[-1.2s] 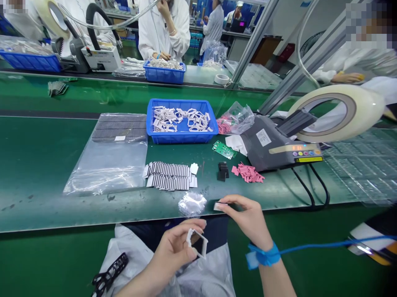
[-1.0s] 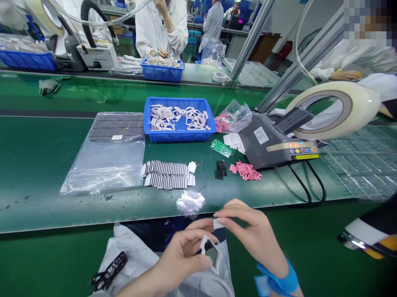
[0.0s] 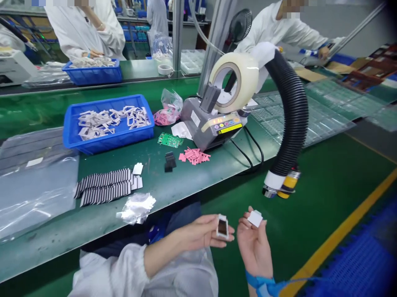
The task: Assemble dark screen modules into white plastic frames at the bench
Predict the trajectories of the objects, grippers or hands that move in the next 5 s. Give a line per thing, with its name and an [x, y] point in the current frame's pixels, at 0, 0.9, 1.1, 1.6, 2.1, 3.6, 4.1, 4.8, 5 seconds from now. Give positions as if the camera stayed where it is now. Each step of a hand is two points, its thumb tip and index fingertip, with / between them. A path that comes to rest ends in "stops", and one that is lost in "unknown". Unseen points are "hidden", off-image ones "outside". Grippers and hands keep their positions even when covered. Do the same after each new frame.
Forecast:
dark screen module in white plastic frame: [222, 227] [232, 211] [263, 225] [204, 231] [171, 259] [146, 254] [144, 253] [163, 242] [205, 231]
white backlight panel: [255, 218] [260, 221] [257, 222] [246, 222] [220, 238] [179, 228] [177, 226] [214, 212] [257, 217]
left hand: [220, 218]/[228, 222] [230, 203]/[237, 209] [256, 213]/[264, 221] [203, 222]/[212, 226] [162, 251]/[180, 240] [136, 252]/[155, 232] [134, 253]/[155, 231] [157, 236]/[174, 225] [201, 220]/[212, 219]
right hand: [263, 218]/[250, 211] [266, 222]/[253, 213] [272, 228]/[262, 222] [249, 227]/[239, 215] [235, 248]/[214, 218] [209, 228]/[184, 230] [206, 227]/[182, 228] [224, 217]/[216, 207] [255, 216]/[249, 208]

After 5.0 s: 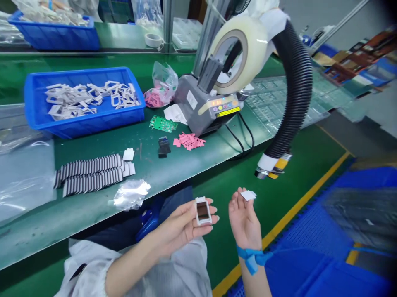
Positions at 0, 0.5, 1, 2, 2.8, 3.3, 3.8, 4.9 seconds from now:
dark screen module in white plastic frame: [203, 211] [245, 202] [259, 195] [148, 230] [135, 245] [137, 243] [140, 238] [133, 235]
white backlight panel: [248, 196] [256, 197] [245, 200] [197, 209] [190, 227] [193, 227] [174, 249] [132, 234]
left hand: [199, 202]/[209, 200] [243, 198]/[252, 200] [253, 190]/[262, 193] [137, 230]/[154, 207] [124, 261]/[138, 221] [128, 258]/[142, 220] [133, 255]/[144, 219] [121, 238]/[138, 214]
right hand: [246, 195]/[240, 189] [256, 200]/[248, 195] [249, 200]/[245, 194] [211, 210]/[189, 201] [204, 234]/[184, 231] [208, 235]/[186, 227] [177, 272]/[180, 239] [187, 153]/[188, 151]

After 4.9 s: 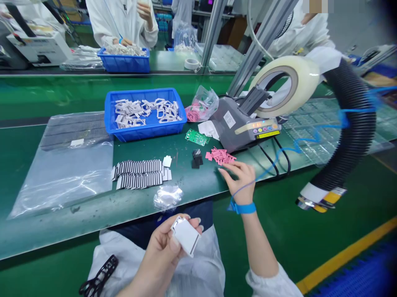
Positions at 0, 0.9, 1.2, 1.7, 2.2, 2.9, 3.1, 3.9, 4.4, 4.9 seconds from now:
dark screen module in white plastic frame: [185, 236] [187, 234] [188, 235] [192, 237] [188, 238] [195, 251] [198, 254] [216, 243] [280, 221] hidden
white backlight panel: [185, 235] [186, 234] [188, 234] [192, 237] [188, 237] [195, 250] [198, 254] [215, 242] hidden hidden
pink connector strip: hidden [217, 181] [206, 236] [202, 246] [197, 251] [208, 258] [212, 260] hidden hidden hidden
left hand: [179, 236]/[186, 218] [180, 227]/[187, 214] [182, 229]/[191, 215] [185, 233]/[194, 218] [181, 235]/[190, 220] [190, 263]/[198, 238] [191, 268]/[197, 238] [208, 258]/[220, 249] [278, 214]/[283, 215] unknown
right hand: [221, 168]/[222, 166] [223, 179]/[218, 182] [217, 227]/[208, 233] [214, 233]/[205, 238] [207, 247]/[202, 240] unknown

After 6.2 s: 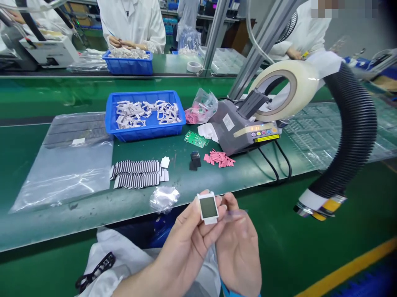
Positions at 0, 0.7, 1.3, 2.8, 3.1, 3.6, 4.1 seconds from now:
dark screen module in white plastic frame: [208, 207] [203, 209] [203, 211] [200, 208] [203, 214] [205, 218] [204, 229]
clear protective film: [234, 216] [226, 218] [213, 221] hidden hidden hidden hidden
left hand: [201, 201]/[208, 192] [196, 203]/[206, 199] [196, 204]/[207, 194] [192, 203]/[198, 193] [197, 206]/[206, 200] [208, 225]/[210, 202] [194, 227]/[190, 194]
right hand: [236, 217]/[227, 219] [227, 218]/[218, 221] [210, 222]/[209, 225] [205, 213]/[217, 197] [208, 211]/[216, 187] [204, 215]/[203, 202] [211, 230]/[201, 230]

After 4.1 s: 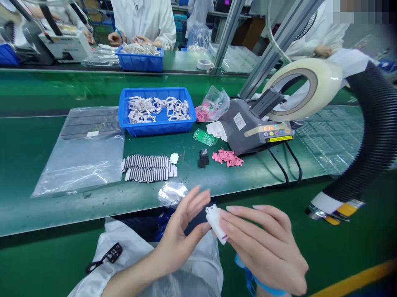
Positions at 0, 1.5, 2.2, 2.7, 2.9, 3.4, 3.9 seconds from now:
dark screen module in white plastic frame: [216, 224] [160, 203] hidden hidden hidden hidden hidden
white backlight panel: [215, 221] [160, 203] hidden hidden hidden hidden hidden
green circuit board: [205, 138] [203, 136] [166, 205] [168, 208] [168, 209] [171, 210] [169, 204]
left hand: [206, 222]/[202, 190] [162, 205]/[167, 196] [179, 216]/[183, 200] [175, 218]/[184, 202] [175, 221]/[183, 202] [174, 223]/[184, 203] [174, 217]/[185, 197]
right hand: [224, 225]/[215, 225] [207, 142]/[212, 147] [175, 212]/[184, 204] [176, 214]/[186, 200] [175, 215]/[188, 198] [177, 218]/[185, 200] [178, 213]/[187, 198]

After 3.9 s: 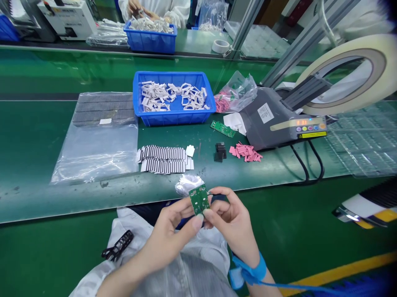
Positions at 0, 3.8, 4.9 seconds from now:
green circuit board: [200, 201] hidden [222, 240]
left hand: [204, 214]/[212, 194] [209, 236]/[213, 215] [228, 257]/[235, 223]
right hand: [205, 209]/[210, 193] [228, 165]/[224, 167] [233, 220]/[231, 229]

